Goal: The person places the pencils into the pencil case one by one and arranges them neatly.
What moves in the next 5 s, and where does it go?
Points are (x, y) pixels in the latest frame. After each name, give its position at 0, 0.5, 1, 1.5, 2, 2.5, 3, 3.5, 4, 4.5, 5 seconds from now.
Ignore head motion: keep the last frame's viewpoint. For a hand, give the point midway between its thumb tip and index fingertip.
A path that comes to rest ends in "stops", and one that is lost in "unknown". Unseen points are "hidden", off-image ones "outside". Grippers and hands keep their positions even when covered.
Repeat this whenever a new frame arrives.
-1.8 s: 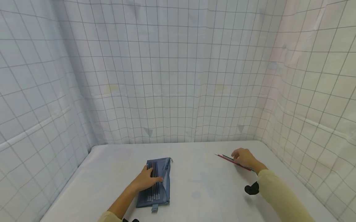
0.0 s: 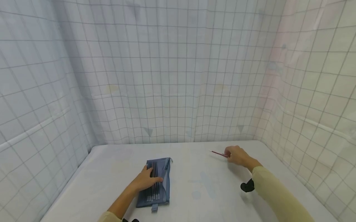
red pencil: (228, 157) (220, 156) (213, 157) (204, 160) (196, 163) (189, 166) (181, 174) (171, 180) (164, 177) (157, 177) hidden
right hand: (221, 158) (213, 157) (206, 158) (198, 160) (189, 163) (183, 166) (174, 173) (164, 177) (157, 177) (157, 174) (159, 172)

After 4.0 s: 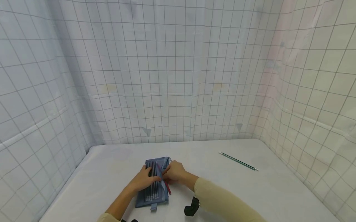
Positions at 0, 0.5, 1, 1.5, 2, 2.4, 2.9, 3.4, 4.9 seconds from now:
red pencil: (164, 177) (156, 176) hidden hidden hidden hidden hidden hidden hidden
right hand: (156, 177) (156, 174) (158, 171) (160, 171) (166, 169) (171, 166) (180, 163) (190, 159) (219, 156)

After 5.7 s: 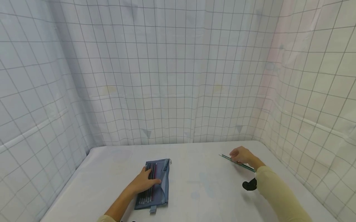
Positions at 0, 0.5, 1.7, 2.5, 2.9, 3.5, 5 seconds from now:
green pencil: (238, 163) (238, 163) (237, 163) (236, 159) (234, 158) (223, 159) (195, 171)
right hand: (226, 157) (226, 160) (226, 160) (225, 157) (222, 155) (210, 156) (184, 166)

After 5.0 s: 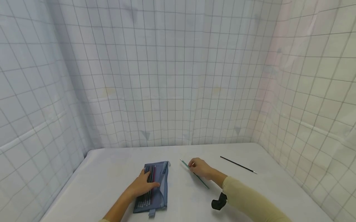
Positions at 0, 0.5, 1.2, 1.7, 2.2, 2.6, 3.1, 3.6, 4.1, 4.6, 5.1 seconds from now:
green pencil: (194, 173) (186, 177) (174, 183) (167, 184) (161, 183) hidden hidden hidden hidden hidden hidden
right hand: (183, 168) (176, 170) (165, 176) (159, 175) (156, 175) (154, 173) (156, 172) (157, 173) (163, 170) (170, 169) (180, 166)

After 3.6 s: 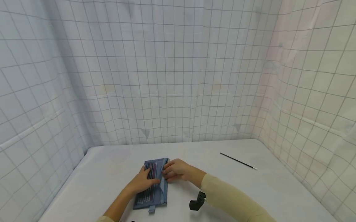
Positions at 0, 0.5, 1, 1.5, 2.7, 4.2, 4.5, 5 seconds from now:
right hand: (158, 171) (163, 168) (170, 167) (180, 164) (206, 154) (229, 160) (228, 159) (226, 158)

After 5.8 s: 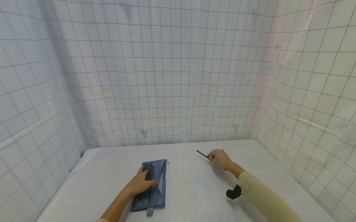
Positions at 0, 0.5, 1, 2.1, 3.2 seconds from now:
black pencil: (211, 160) (205, 164) (193, 172) (170, 181) (159, 181)
right hand: (203, 159) (196, 162) (183, 167) (162, 175) (153, 176)

